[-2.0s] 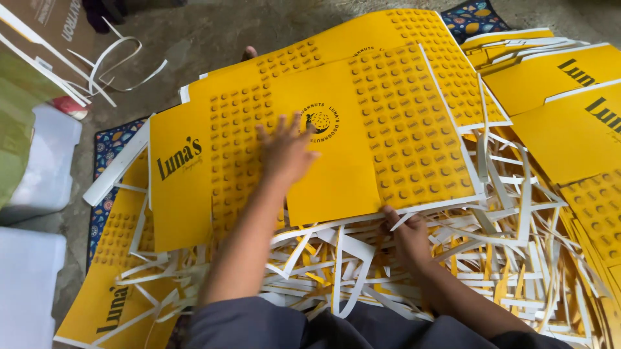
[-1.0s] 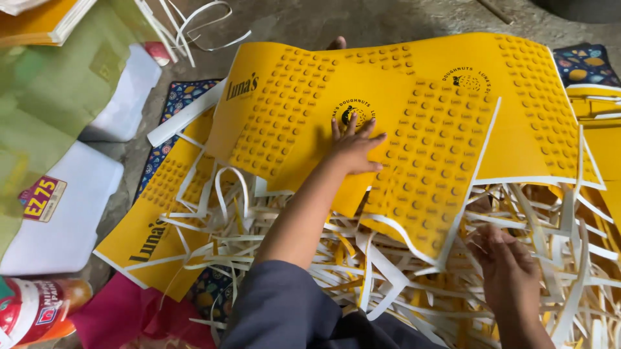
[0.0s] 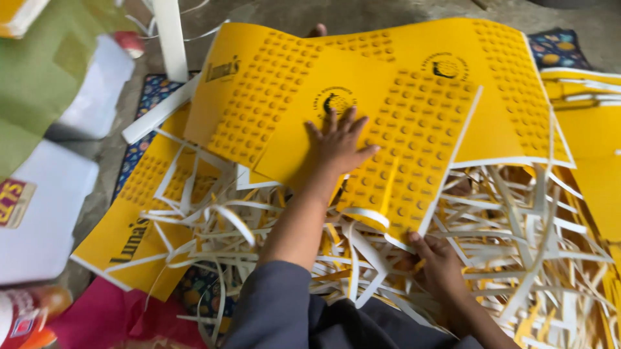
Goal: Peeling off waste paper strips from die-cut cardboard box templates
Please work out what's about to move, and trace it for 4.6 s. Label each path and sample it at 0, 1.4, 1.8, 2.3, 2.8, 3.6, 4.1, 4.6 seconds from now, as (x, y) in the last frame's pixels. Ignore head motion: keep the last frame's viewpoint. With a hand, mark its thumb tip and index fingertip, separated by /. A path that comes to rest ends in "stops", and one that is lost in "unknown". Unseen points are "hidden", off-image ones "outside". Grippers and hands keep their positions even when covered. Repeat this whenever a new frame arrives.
yellow Luna's box template: (320, 118) (331, 118) (342, 119) (347, 121) (345, 121) (319, 122) (402, 116) outside
white waste paper strip: (451, 160) (456, 184) (460, 191) (461, 207) (548, 194) hidden hidden hidden
left hand: (379, 144)/(366, 113) (366, 165)/(368, 132) (366, 171)/(370, 139) (366, 176)/(374, 143) (364, 176)/(372, 144) (378, 144)/(363, 116) (426, 165)/(427, 120) (439, 173)/(441, 134)
right hand: (414, 233)/(404, 243) (415, 232)/(416, 247) (417, 205)/(414, 221) (435, 221)/(424, 232) (479, 213)/(470, 223) (431, 216)/(427, 198) (543, 201)/(539, 213) outside

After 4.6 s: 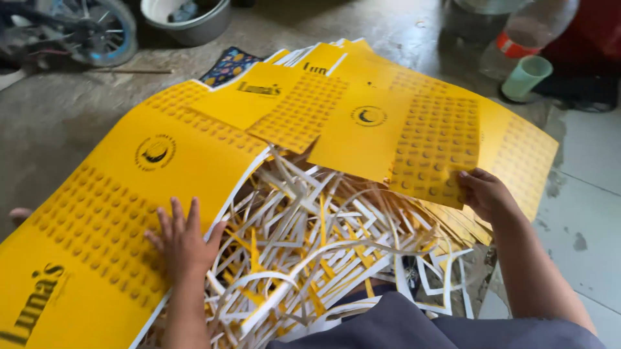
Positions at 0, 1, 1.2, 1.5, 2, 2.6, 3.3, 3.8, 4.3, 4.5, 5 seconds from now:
yellow Luna's box template: (344, 124) (418, 119) (307, 172) (307, 172) (307, 172) (307, 172) (307, 172) (307, 172) (307, 172) (307, 172) hidden
yellow Luna's box template: (131, 189) (131, 189) (131, 189) (131, 189) (131, 189) (70, 264) (66, 250) (58, 256) (132, 251) (111, 270) (80, 292)
left hand: (222, 224)/(195, 199) (222, 230)/(194, 206) (199, 267)/(159, 237) (171, 322)/(136, 303) (155, 330)/(135, 302) (151, 341)/(135, 305) (68, 324)/(80, 315) outside outside outside outside
right hand: (459, 174)/(453, 171) (416, 187)/(421, 168) (441, 170)/(436, 162) (387, 142)/(376, 137) (226, 257)/(214, 254) (217, 242)/(207, 242) (186, 227)/(169, 228) (157, 191)/(153, 196) (223, 180)/(210, 183) (184, 243)/(165, 244) (149, 291)/(120, 282)

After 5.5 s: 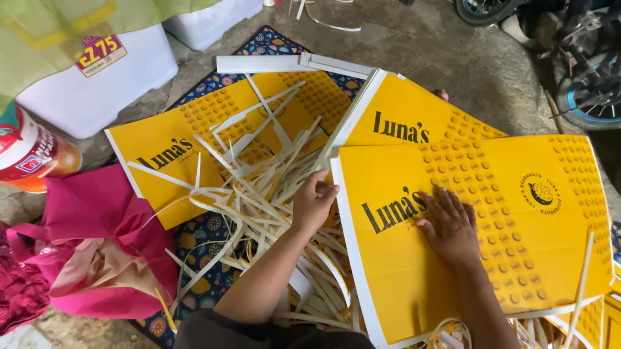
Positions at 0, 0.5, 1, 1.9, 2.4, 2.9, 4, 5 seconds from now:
yellow Luna's box template: (500, 225) (499, 224) (484, 220) (480, 212) (480, 216) (485, 218) (487, 224) (489, 224)
left hand: (339, 188)/(327, 172) (338, 191)/(327, 172) (343, 189)/(335, 169) (346, 195)/(341, 175) (345, 195)/(344, 179) (345, 194)/(344, 177) (351, 232)/(355, 228) (348, 231)/(344, 240)

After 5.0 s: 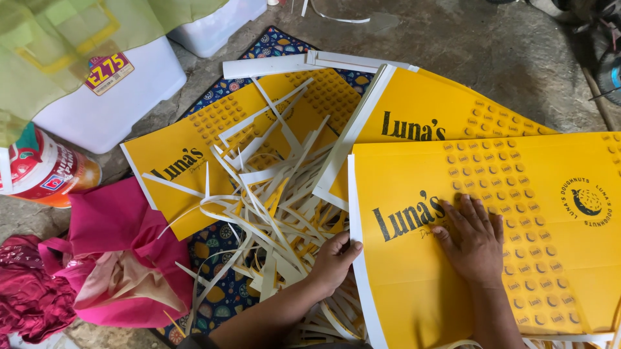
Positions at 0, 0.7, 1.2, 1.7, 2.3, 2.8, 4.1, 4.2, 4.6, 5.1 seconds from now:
yellow Luna's box template: (519, 231) (523, 236) (528, 245) (532, 250) (543, 245) (545, 246) (545, 251) (547, 250) (543, 246) (505, 233)
left hand: (360, 243)/(356, 253) (360, 243)/(357, 255) (366, 256)/(356, 268) (366, 262)/(362, 258) (372, 281)/(358, 252) (374, 290)/(363, 264) (428, 234)/(430, 199) (433, 232)/(433, 197) (424, 222)/(425, 190) (449, 226)/(462, 200)
right hand: (436, 229)/(445, 202) (437, 224)/(446, 201) (441, 221)/(450, 198) (443, 220)/(453, 198) (451, 207)/(461, 188) (452, 207)/(461, 189) (456, 315)/(435, 324) (455, 317)/(437, 326) (445, 329)/(425, 335) (471, 324)/(454, 322)

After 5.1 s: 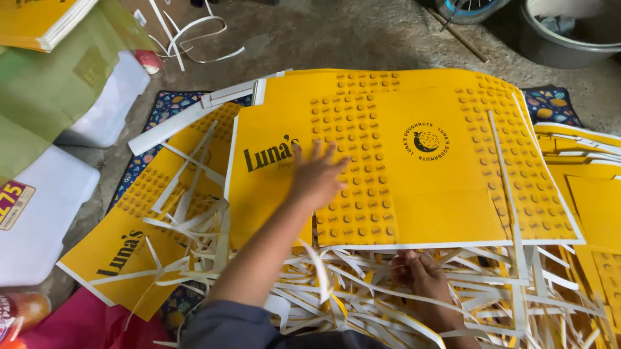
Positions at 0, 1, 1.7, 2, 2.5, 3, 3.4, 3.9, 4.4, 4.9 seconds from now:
yellow Luna's box template: (393, 167) (398, 167) (388, 160) (376, 155) (341, 155) (346, 143) (344, 136) (349, 136) (350, 144) (353, 148)
white waste paper strip: (553, 179) (553, 179) (553, 179) (553, 179) (501, 190) (489, 203) (473, 208) (455, 217) (455, 232) (458, 236)
left hand: (347, 184)/(349, 158) (399, 186)/(394, 159) (393, 180)/(387, 154) (370, 176)/(370, 150) (346, 160)/(368, 145) (392, 195)/(400, 165) (404, 180)/(393, 151) (401, 183)/(397, 153) (390, 202)/(399, 166) (393, 202)/(398, 167)
right hand: (410, 252)/(399, 258) (409, 243)/(402, 248) (406, 265)/(400, 270) (400, 280)/(388, 284) (470, 261)/(429, 256) (451, 281)/(442, 279) (391, 269)/(388, 282) (390, 271)/(392, 290) (413, 249)/(397, 275) (392, 257)/(386, 271)

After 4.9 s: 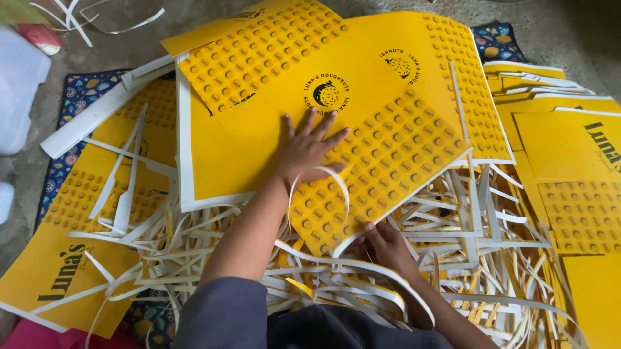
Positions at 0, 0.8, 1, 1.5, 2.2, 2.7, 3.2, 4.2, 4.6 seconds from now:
yellow Luna's box template: (296, 111) (296, 117) (294, 121) (294, 124) (293, 124) (292, 123) (287, 111) (284, 122) (474, 165)
white waste paper strip: (406, 199) (396, 215) (390, 220) (391, 224) (451, 220) (451, 215) (529, 217) hidden hidden
left hand: (347, 166)/(348, 127) (320, 192)/(332, 143) (316, 198)/(330, 146) (304, 199)/(321, 152) (310, 191)/(322, 150) (308, 191)/(321, 151) (318, 175)/(322, 138) (367, 245)/(364, 196) (372, 247)/(387, 223)
right hand: (352, 222)/(349, 236) (380, 218)/(368, 224) (372, 226)/(361, 231) (421, 210)/(393, 216) (472, 231)/(454, 226) (454, 214)/(431, 211) (494, 225)/(509, 211) (430, 207)/(422, 212) outside

